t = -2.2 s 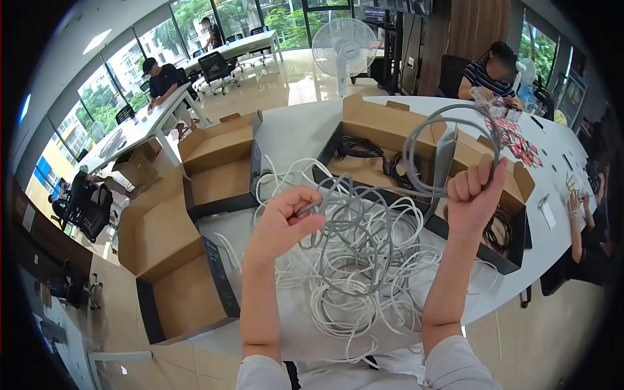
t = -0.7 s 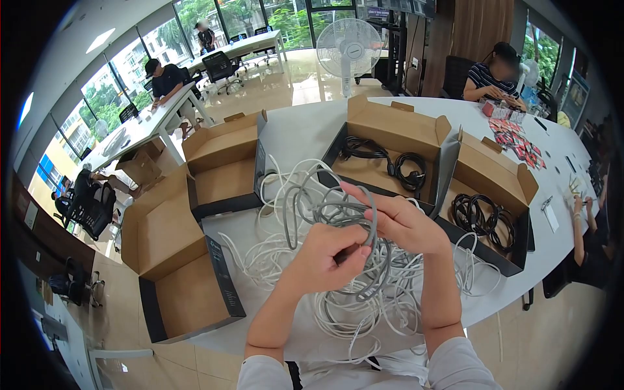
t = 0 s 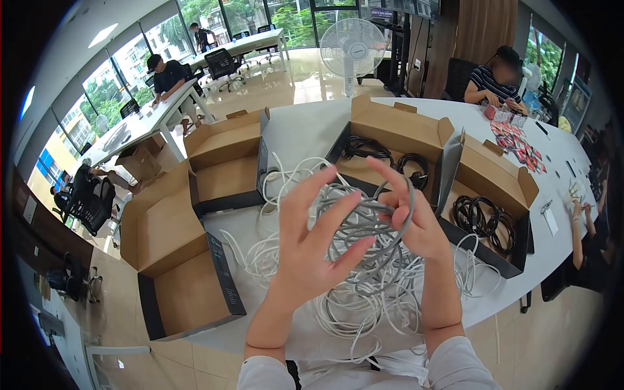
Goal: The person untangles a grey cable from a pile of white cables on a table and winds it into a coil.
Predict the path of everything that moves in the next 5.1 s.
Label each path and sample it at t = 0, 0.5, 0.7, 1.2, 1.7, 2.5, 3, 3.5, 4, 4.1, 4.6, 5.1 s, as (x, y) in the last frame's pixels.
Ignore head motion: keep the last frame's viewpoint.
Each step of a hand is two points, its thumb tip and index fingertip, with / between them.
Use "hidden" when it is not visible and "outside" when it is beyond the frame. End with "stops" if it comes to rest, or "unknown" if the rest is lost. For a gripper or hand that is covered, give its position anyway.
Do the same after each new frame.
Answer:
grey cable: (372, 229) (345, 211) (351, 209) (347, 210) (353, 240) (380, 213) (354, 231) (347, 229) (356, 236) (359, 235) (355, 229) (324, 209)
left hand: (366, 228)/(350, 185) (252, 169)/(258, 191) (185, 185)/(195, 196) (159, 208)/(174, 217) (332, 216)/(320, 217) (345, 212)/(350, 203) (301, 176)/(330, 176) (318, 189)/(323, 166) (343, 205)/(339, 170) (349, 216)/(354, 191) (308, 183)/(323, 201) (244, 170)/(255, 182)
right hand: (398, 214)/(374, 161) (472, 154)/(429, 130) (482, 155)/(476, 150) (441, 171)/(445, 164) (369, 239)/(367, 193) (486, 161)/(467, 187) (367, 225)/(390, 222) (344, 226)/(349, 219) (381, 194)/(380, 208) (391, 187)/(388, 202) (388, 185)/(377, 195) (362, 206)/(352, 202)

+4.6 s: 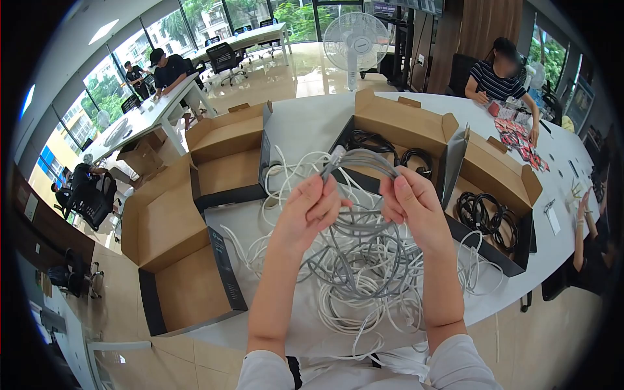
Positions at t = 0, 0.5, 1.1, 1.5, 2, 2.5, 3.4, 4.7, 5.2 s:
grey cable: (361, 224) (328, 203) (362, 194) (351, 208) (340, 205) (347, 211) (366, 223) (333, 206) (332, 207)
left hand: (312, 176)/(328, 195) (246, 163)/(257, 176) (223, 168)/(230, 176) (200, 173)/(210, 182) (191, 179)/(206, 186) (224, 167)/(244, 181) (317, 180)/(307, 186) (257, 177)/(279, 193) (247, 173)/(270, 190)
right hand: (395, 179)/(383, 190) (367, 201)/(357, 196) (451, 152)/(437, 148) (446, 153)/(399, 150) (396, 179)/(375, 180) (454, 162)/(389, 140) (396, 189)/(387, 151) (339, 216)/(345, 189) (344, 217)/(346, 178)

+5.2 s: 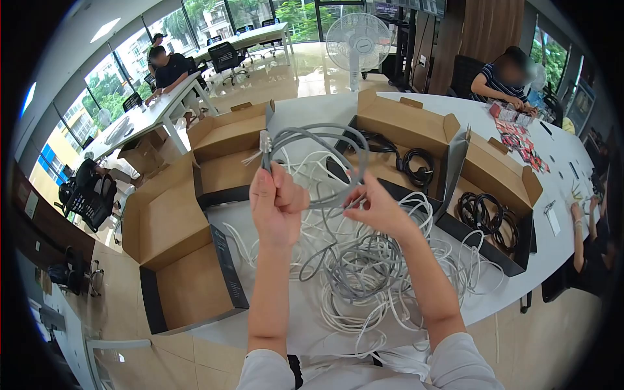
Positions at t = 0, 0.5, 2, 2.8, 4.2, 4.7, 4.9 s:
grey cable: (336, 205) (359, 219) (359, 234) (358, 228) (369, 225) (367, 217) (360, 216)
left hand: (254, 170)/(276, 188) (306, 175)/(310, 186) (370, 205)/(373, 206) (361, 189)/(354, 183) (364, 215)/(359, 167) (348, 185)/(355, 179) (310, 168)/(322, 186)
right hand: (347, 216)/(350, 177) (397, 184)/(401, 147) (382, 208)/(377, 184) (381, 193)/(379, 185) (411, 199)/(403, 206) (398, 176)/(393, 178) (387, 177)/(375, 173)

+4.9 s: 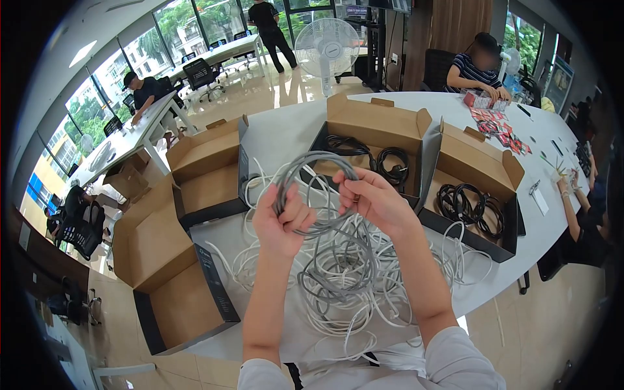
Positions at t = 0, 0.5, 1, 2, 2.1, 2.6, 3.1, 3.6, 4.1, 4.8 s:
grey cable: (327, 222) (294, 214) (312, 223) (261, 208) (260, 205) (331, 212) (353, 212) (350, 213) (349, 212) (355, 221)
left hand: (272, 182)/(286, 198) (213, 184)/(239, 208) (259, 179)/(275, 207) (171, 213)/(195, 217) (173, 217)/(198, 221) (315, 227)/(305, 230) (332, 239)/(325, 237) (341, 227)/(334, 223) (355, 230)/(341, 224) (362, 237)/(365, 229)
right hand: (349, 181)/(338, 178) (341, 207)/(337, 202) (313, 244)/(314, 224) (328, 245)/(323, 243) (323, 234)/(314, 238) (377, 159)/(347, 167) (402, 149)/(363, 165) (367, 171)/(352, 155) (370, 172)/(356, 153) (369, 171)/(357, 163)

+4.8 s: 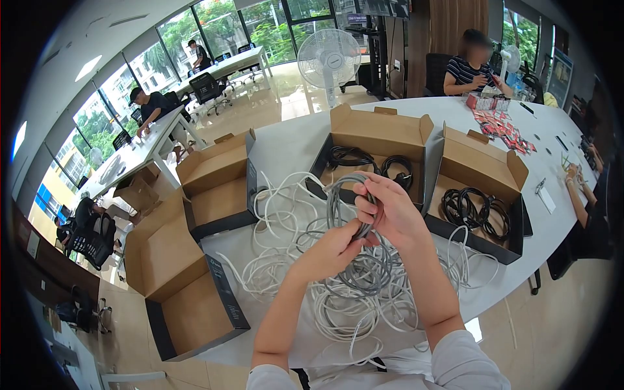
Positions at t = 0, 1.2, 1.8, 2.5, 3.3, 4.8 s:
grey cable: (356, 229) (295, 217) (293, 209) (299, 205) (294, 213) (293, 224)
right hand: (368, 181)/(356, 174) (369, 254)/(342, 264) (351, 229)/(351, 219) (390, 163)/(382, 176) (511, 184)/(494, 204) (347, 259)/(348, 250)

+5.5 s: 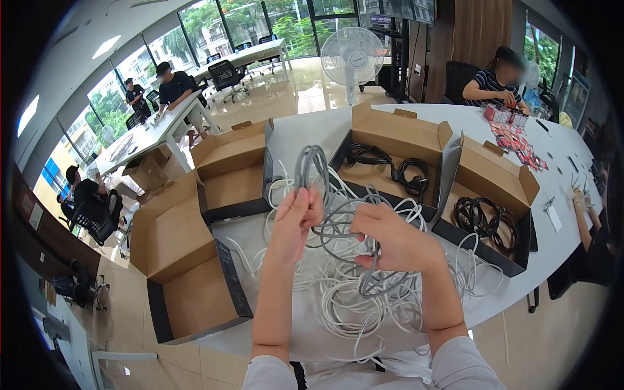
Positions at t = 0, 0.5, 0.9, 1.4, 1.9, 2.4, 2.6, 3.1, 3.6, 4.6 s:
grey cable: (336, 219) (373, 232) (376, 236) (376, 241) (382, 239) (367, 240) (355, 232) (435, 188) (408, 185) (450, 164)
left hand: (303, 187)/(310, 204) (350, 224)/(354, 242) (357, 220)/(348, 253) (354, 205)/(356, 229) (349, 209)/(346, 230) (336, 199)/(343, 209) (331, 198)/(337, 210) (269, 180)/(275, 181) (352, 220)/(348, 183) (207, 279)/(210, 287)
right hand: (364, 260)/(360, 239) (376, 257)/(370, 214) (381, 224)/(369, 197) (375, 210)/(372, 199) (377, 215)/(370, 214) (364, 233)/(364, 209) (361, 227)/(362, 216) (507, 158)/(498, 160) (461, 154)/(453, 165) (474, 156)/(470, 160)

